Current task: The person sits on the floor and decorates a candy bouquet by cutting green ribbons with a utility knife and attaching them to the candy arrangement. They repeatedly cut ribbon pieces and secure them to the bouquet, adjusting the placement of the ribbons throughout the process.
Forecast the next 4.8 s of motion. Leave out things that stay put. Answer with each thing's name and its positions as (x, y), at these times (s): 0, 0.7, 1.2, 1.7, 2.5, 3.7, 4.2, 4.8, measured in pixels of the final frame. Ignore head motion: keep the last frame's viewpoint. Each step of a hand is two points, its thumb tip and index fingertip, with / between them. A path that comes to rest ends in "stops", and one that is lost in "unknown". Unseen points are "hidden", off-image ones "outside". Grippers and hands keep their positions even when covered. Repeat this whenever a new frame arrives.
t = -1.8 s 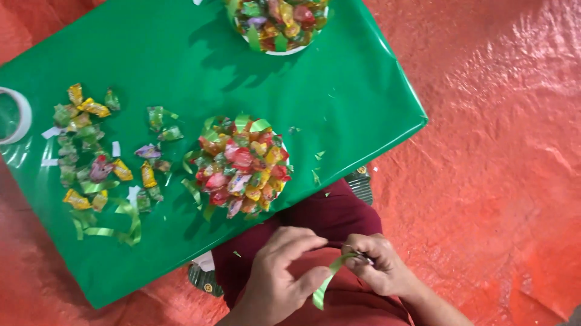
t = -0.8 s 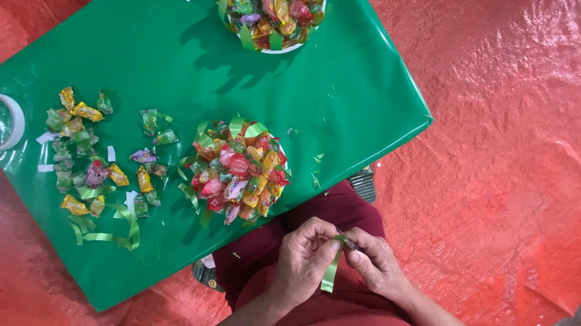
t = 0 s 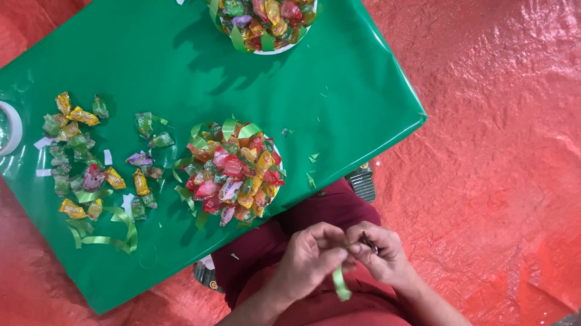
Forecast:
pink thread snips: (369, 244) (355, 236) (352, 236) (352, 236) (369, 231) (349, 235) (365, 223) (367, 221)
green ribbon strip: (339, 274) (344, 233) (345, 235) (345, 234) (338, 266) (327, 257) (327, 257) (307, 266)
left hand: (345, 248)/(349, 246) (343, 237)/(341, 237) (343, 237)/(342, 238) (344, 236)/(342, 238) (343, 239)/(342, 243) (340, 234)/(342, 237) (339, 234)/(341, 237) (320, 243)/(324, 246)
right hand: (352, 247)/(350, 250) (362, 247)/(346, 245) (358, 247)/(342, 244) (358, 243)/(344, 248) (354, 237)/(355, 241) (351, 246)/(338, 242) (369, 228)/(355, 229) (337, 220)/(346, 232)

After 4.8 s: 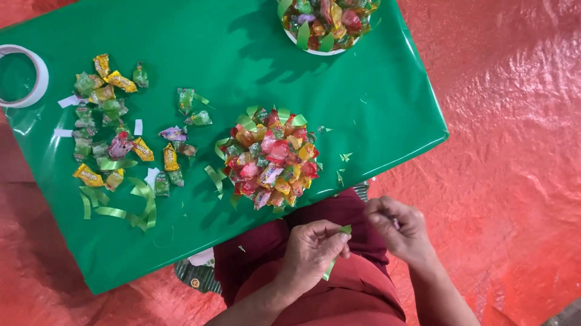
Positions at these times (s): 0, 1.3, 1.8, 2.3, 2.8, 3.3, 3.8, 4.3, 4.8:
pink thread snips: (392, 220) (378, 107) stops
green ribbon strip: (333, 257) (344, 232) (372, 188) (330, 144) (334, 149) (336, 142) (382, 145) (352, 143) (335, 144)
left hand: (348, 236)/(350, 239) (335, 244)/(328, 204) (326, 235)/(318, 187) (190, 240)/(184, 210) (185, 232)/(182, 208) (322, 169)/(323, 175) (359, 144)/(351, 151) (323, 150)/(316, 156) (312, 152)/(307, 151)
right hand: (369, 215)/(375, 227) (369, 229)/(357, 223) (369, 191)/(357, 194) (333, 150)/(319, 142) (324, 150)/(314, 145) (336, 149)/(331, 140) (373, 153)/(370, 146) (347, 141)/(354, 155) (333, 143)/(337, 154)

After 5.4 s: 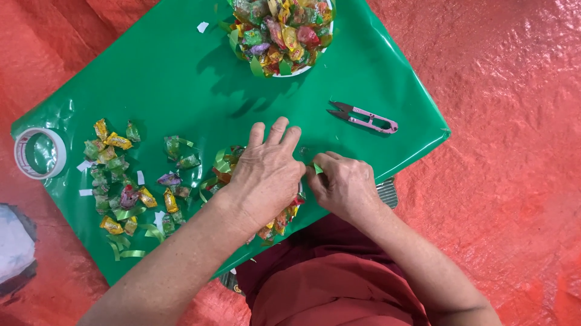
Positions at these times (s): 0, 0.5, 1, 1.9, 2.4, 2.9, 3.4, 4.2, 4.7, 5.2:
green ribbon strip: (317, 168) (319, 173) (322, 182) (307, 166) (313, 166) (320, 177) (291, 177) stops
left hand: (293, 178)/(290, 177) (295, 176)/(293, 179) (295, 175)/(292, 176) (293, 171)/(289, 174) (293, 169)/(291, 174) (293, 166)/(292, 171) (266, 163)/(282, 162) (119, 252)/(116, 246) (172, 242)/(160, 238) (147, 235)/(138, 229)
right hand: (313, 168)/(320, 179) (309, 171)/(320, 182) (309, 178)/(315, 182) (309, 175)/(315, 179) (311, 175)/(315, 178) (311, 175)/(314, 179) (341, 182)/(335, 181) (376, 190)/(367, 188) (379, 199)/(372, 201) (365, 209)/(358, 211)

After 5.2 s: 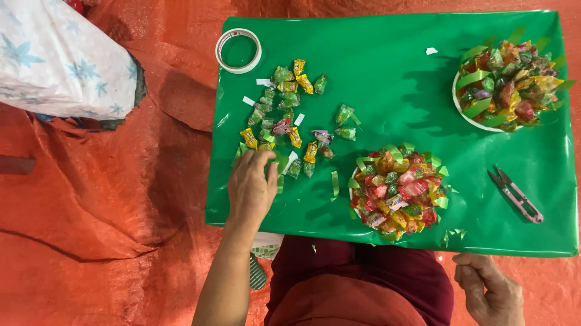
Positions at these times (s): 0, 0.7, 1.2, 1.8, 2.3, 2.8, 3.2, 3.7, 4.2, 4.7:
green ribbon strip: hidden (345, 257) (482, 311) (508, 242) (505, 238) (500, 242) (493, 246) (493, 247) (492, 251) (486, 245)
left hand: (275, 165)/(274, 156) (338, 228)/(338, 231) (450, 293)/(454, 288) (452, 230)/(442, 233) (454, 222)/(450, 227) (435, 218)/(443, 223) (441, 219)/(448, 229) (445, 235)/(436, 233) (433, 228)/(428, 225) (430, 225)/(426, 225)
right hand: (466, 268)/(455, 265) (397, 283)/(384, 259) (442, 313)/(410, 300) (450, 237)/(455, 228) (449, 231)/(453, 225) (448, 232)/(451, 228) (445, 236)/(446, 233) (435, 240)/(437, 223) (437, 238)/(438, 226) (436, 246)/(442, 229)

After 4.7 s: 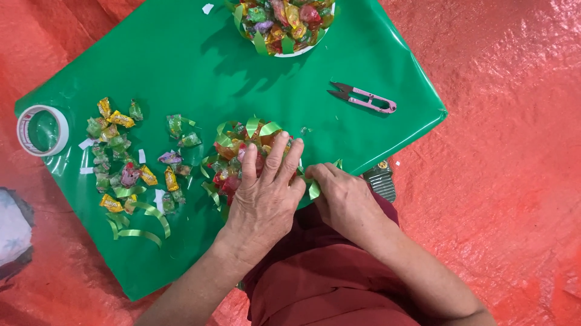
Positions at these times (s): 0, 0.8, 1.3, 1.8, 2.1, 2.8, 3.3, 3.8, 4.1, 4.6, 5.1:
green ribbon strip: (313, 188) (312, 188) (308, 186) (291, 179) (294, 172) (295, 184) (304, 179) (298, 183) (287, 127) stops
candy bouquet: (251, 165) (251, 165) (251, 165) (251, 165) (251, 165) (251, 165) (251, 165) (251, 165) (255, 172) (252, 170) (263, 163)
left hand: (292, 184)/(290, 186) (293, 183)/(290, 186) (295, 183)/(294, 183) (272, 196)/(274, 209) (247, 223)/(252, 228) (227, 229)/(237, 228) (226, 226)/(236, 226) (196, 230)/(200, 219) (167, 211)/(178, 186) (173, 191)/(194, 165) (163, 236)/(163, 227)
right hand: (317, 194)/(308, 179) (314, 193)/(304, 180) (311, 190)/(302, 177) (316, 189)/(321, 179) (306, 183)/(323, 189) (310, 186)/(316, 195) (315, 182)/(311, 195) (315, 191)/(318, 203) (317, 206)/(310, 187) (320, 199)/(317, 171) (334, 168)/(324, 148)

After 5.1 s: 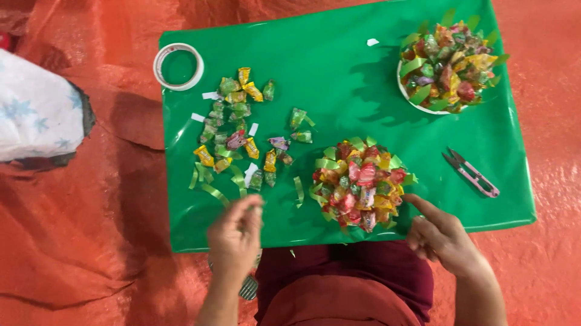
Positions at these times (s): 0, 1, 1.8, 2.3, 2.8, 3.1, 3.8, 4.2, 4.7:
green ribbon strip: (240, 181) (360, 308) (461, 258) (436, 215) (415, 211) (409, 210) (408, 211) (415, 214) (409, 217)
left hand: (255, 207)/(260, 199) (375, 291)/(368, 292) (446, 259)/(420, 258) (422, 199)/(414, 209) (404, 201)/(393, 200) (403, 200)/(392, 199) (401, 200)/(392, 198) stops
right hand: (418, 218)/(407, 196) (382, 316)/(356, 292) (459, 253)/(448, 245) (425, 218)/(421, 223) (412, 209)/(412, 217) (407, 208)/(410, 218) (405, 208)/(406, 218) (405, 206)/(406, 219) (397, 207)/(399, 222)

